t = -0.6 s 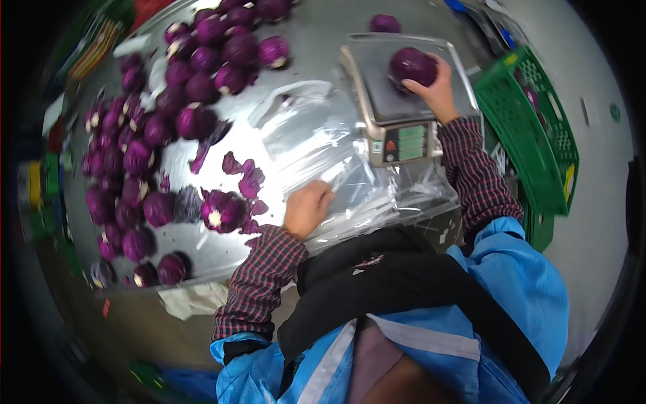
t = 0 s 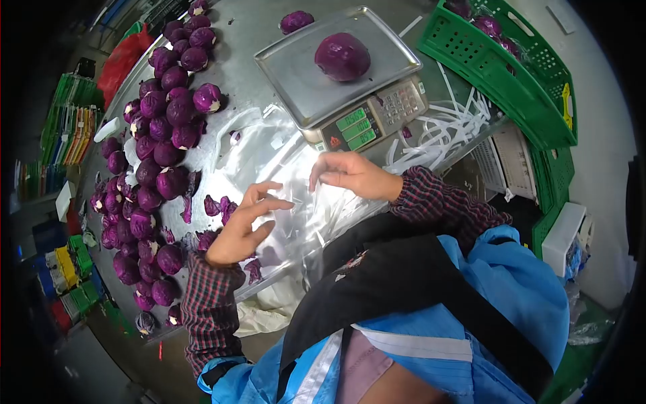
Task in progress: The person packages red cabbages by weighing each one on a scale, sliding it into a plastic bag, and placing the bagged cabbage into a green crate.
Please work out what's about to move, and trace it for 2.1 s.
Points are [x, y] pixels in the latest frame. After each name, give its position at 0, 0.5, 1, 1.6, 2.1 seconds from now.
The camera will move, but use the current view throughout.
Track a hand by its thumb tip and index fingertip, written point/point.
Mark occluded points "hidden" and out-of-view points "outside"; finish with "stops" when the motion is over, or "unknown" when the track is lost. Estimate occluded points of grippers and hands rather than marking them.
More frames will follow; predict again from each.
trimmed red cabbage: [342, 57] [342, 57] [335, 65] [291, 192] [291, 192]
clear plastic bag: [301, 212] [339, 180] [340, 72] [292, 205] [281, 249]
left hand: [279, 224]/[286, 213] [292, 149]/[299, 161] [310, 56]/[317, 62] [235, 204]/[237, 199] [299, 254]/[291, 255]
right hand: [319, 186]/[315, 188] [377, 140]/[373, 142] [360, 43]/[358, 46] [331, 165]/[323, 157] [300, 247]/[291, 232]

